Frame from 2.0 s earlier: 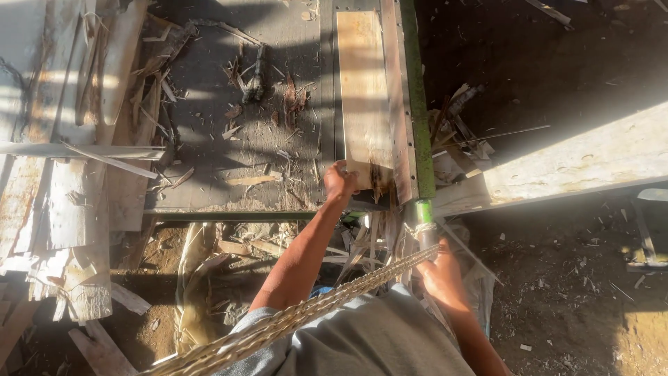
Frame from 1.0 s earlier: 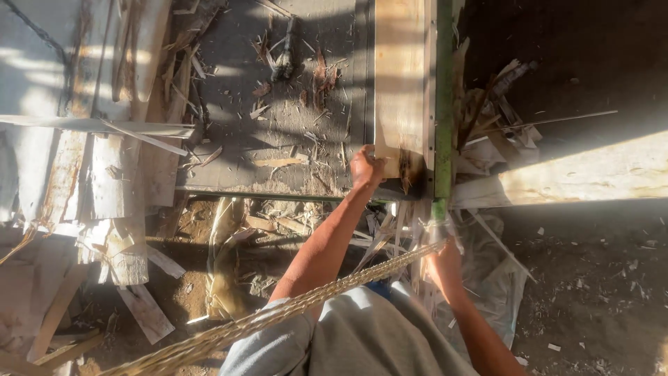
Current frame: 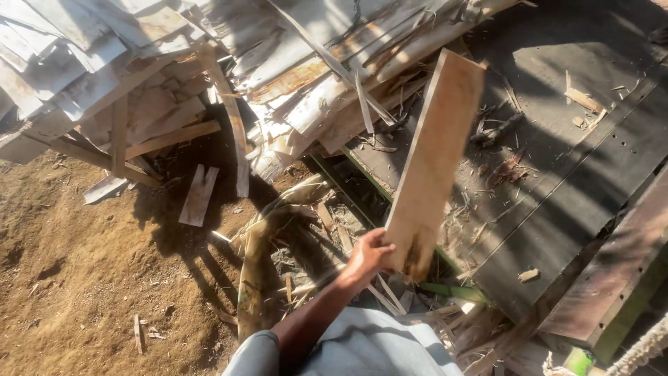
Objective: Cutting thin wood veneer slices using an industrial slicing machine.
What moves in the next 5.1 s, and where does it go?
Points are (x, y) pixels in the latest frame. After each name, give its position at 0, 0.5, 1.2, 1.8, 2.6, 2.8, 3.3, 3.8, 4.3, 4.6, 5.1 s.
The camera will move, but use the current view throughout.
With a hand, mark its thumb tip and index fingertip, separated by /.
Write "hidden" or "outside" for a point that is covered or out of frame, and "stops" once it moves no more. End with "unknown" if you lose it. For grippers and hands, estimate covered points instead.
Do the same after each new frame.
green cutter blade arm with handle: (657, 305) (628, 297) outside outside outside outside outside outside outside outside outside
long tapered veneer slice: hidden hidden hidden hidden outside outside (638, 194) (568, 214) (582, 224) (588, 225) (587, 229)
left hand: (393, 244)/(394, 231) (382, 162)/(381, 152) outside/(500, 368) (511, 331)/(507, 317) outside outside (563, 217)/(572, 208) (499, 254)/(504, 240) (518, 262)/(524, 249) (523, 264)/(526, 250) (525, 264)/(528, 248)

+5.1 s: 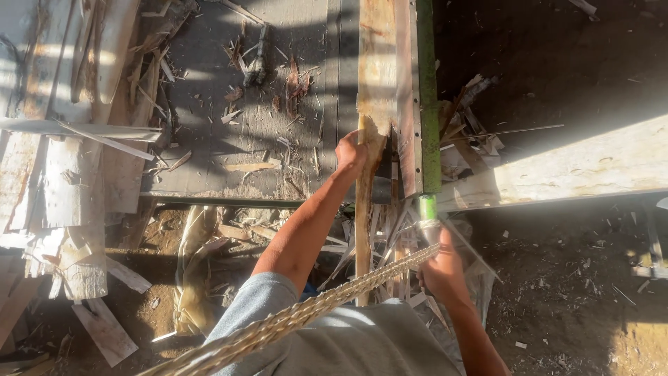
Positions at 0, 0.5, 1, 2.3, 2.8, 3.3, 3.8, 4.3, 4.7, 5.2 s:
green cutter blade arm with handle: (422, 113) (422, 101) (410, 105) (402, 104) (409, 107) (404, 102) (393, 121) (407, 115) (405, 107) (398, 106)
long tapered veneer slice: (378, 78) (376, 78) (365, 84) (227, 132) (290, 120) (272, 139) (265, 132) (286, 109) (292, 169) (296, 133)
left hand: (366, 145)/(359, 130) (363, 146)/(354, 129) (355, 143)/(348, 129) (248, 135)/(254, 135) (292, 132)/(293, 131) (302, 147)/(299, 146) (298, 140)/(295, 139) (292, 150)/(292, 143) (263, 176)/(271, 163) (274, 119)/(282, 121)
right hand: (426, 261)/(445, 225) (429, 251)/(442, 231) (413, 247)/(421, 232) (416, 255)/(430, 243) (414, 255)/(428, 248) (417, 251)/(433, 243) (395, 240)/(405, 230) (408, 255)/(421, 253) (414, 252)/(427, 243) (426, 252)/(433, 238)

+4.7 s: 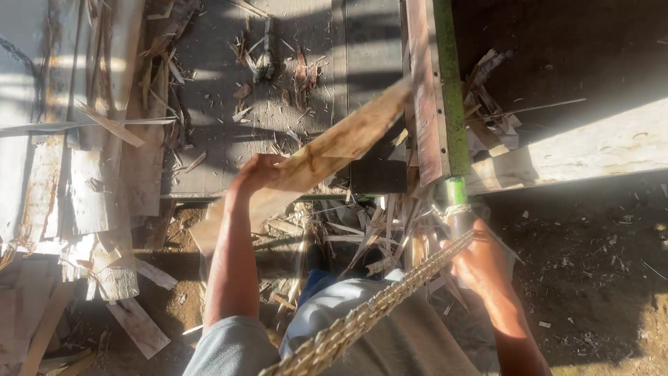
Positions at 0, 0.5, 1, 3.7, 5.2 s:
green cutter blade arm with handle: (438, 92) (431, 96) (414, 102) (437, 77) hidden
long tapered veneer slice: (311, 165) (311, 129) (315, 122) hidden hidden
left hand: (283, 173)/(290, 160) (288, 116)/(297, 117) (295, 112)/(304, 112) (283, 289)/(288, 288) (99, 236)/(104, 235)
right hand: (443, 241)/(455, 230) (453, 241)/(459, 226) (418, 236)/(423, 231) (394, 286)/(385, 275) outside

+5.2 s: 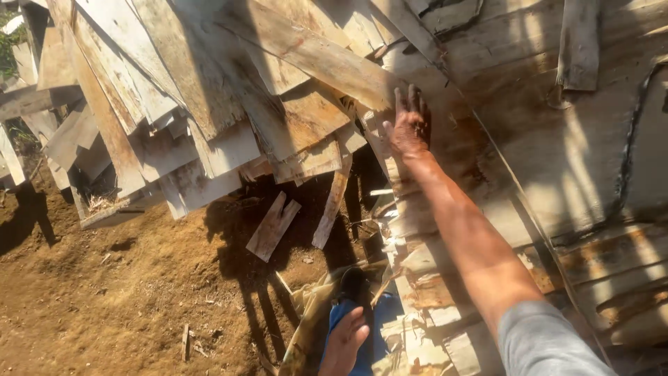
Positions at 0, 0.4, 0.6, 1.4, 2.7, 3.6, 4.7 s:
orange-stained veneer slat: (308, 50) (330, 70) (379, 69) hidden hidden hidden hidden
long narrow veneer offcut: (517, 193) (517, 193) (517, 193) (517, 193) outside hidden hidden
L-shaped veneer sheet: (595, 251) (595, 251) (595, 251) (595, 251) (595, 251) (595, 251) outside
left hand: (366, 331)/(361, 312) (353, 319)/(350, 307) (354, 323)/(353, 311) outside outside (447, 373)/(443, 369) outside
right hand: (383, 123)/(399, 88) (401, 145)/(394, 131) (413, 152)/(410, 144) outside outside outside (583, 357)/(594, 353)

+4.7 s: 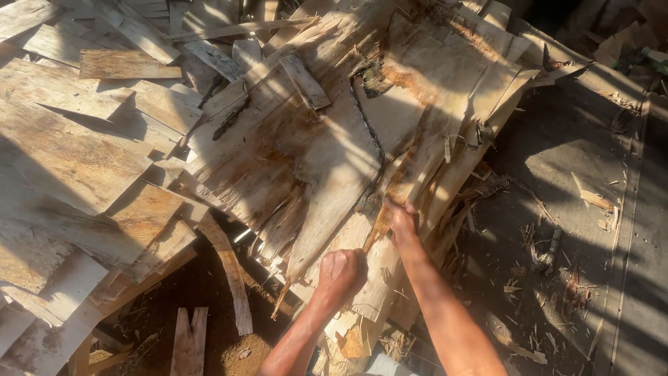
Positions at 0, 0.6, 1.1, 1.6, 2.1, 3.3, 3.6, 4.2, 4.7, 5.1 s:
L-shaped veneer sheet: (428, 120) (491, 102) (483, 181) (487, 258) (489, 274) (484, 216) stops
ragged bark patch with stem: (371, 75) (371, 75) (371, 75) (421, 258) (426, 268) (519, 246) hidden hidden hidden hidden
long dark bark strip with flared end: (376, 167) (376, 167) (376, 167) (376, 167) (376, 167) (376, 167) (372, 162) (432, 169) hidden hidden
dark bark chunk: (482, 133) (482, 133) (482, 133) (482, 133) (482, 133) (482, 133) (482, 133) (482, 133) (482, 133) (457, 120)
left hand: (362, 259)/(357, 266) (370, 270)/(364, 261) (406, 327)/(399, 311) (415, 296)/(396, 284) (406, 283)/(398, 280) (420, 227)/(397, 207) (376, 204)/(371, 197) (448, 202)/(443, 198) (414, 184)/(396, 165) (417, 184)/(394, 165)
right hand: (387, 200)/(396, 198) (501, 257)/(500, 246) outside outside outside/(478, 370) (521, 248)/(522, 243) (535, 225)/(533, 223) (427, 197)/(423, 202) (553, 150)/(546, 148) (441, 135)/(453, 133)

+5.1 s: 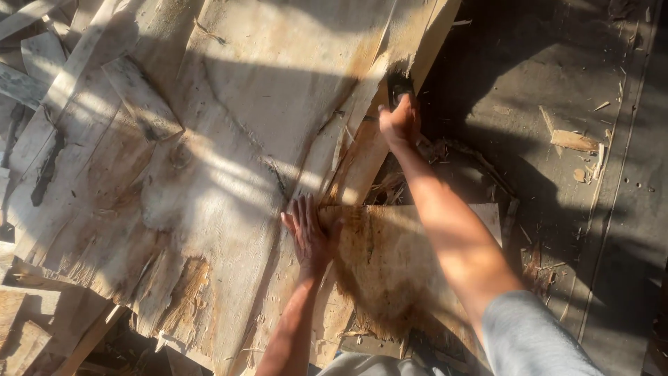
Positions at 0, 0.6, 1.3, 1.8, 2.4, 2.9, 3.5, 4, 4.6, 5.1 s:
L-shaped veneer sheet: (412, 261) (412, 261) (412, 261) (412, 261) (412, 261) (412, 261) (412, 261) (438, 285) (467, 308) outside
dark bark chunk: (400, 86) (646, 92) hidden hidden hidden hidden hidden hidden hidden hidden
thin bark-edged wood sliver: (482, 164) (482, 164) (482, 164) (482, 164) (482, 164) (482, 164) (592, 216) outside outside hidden
left hand: (341, 220)/(308, 197) (338, 219)/(305, 196) (337, 218)/(307, 196) (334, 221)/(307, 199) (336, 221)/(308, 198) (336, 222)/(306, 201) (334, 222)/(304, 198) (366, 223)/(345, 189) (396, 332)/(383, 306) (384, 365)/(377, 340)
right hand: (383, 108)/(401, 99) (655, 149)/(652, 145) (409, 169)/(417, 135) (414, 175)/(426, 154) (431, 195)/(441, 182) (501, 181)/(524, 163) (609, 210)/(614, 212) (491, 349)/(518, 334) (523, 371)/(524, 364) outside

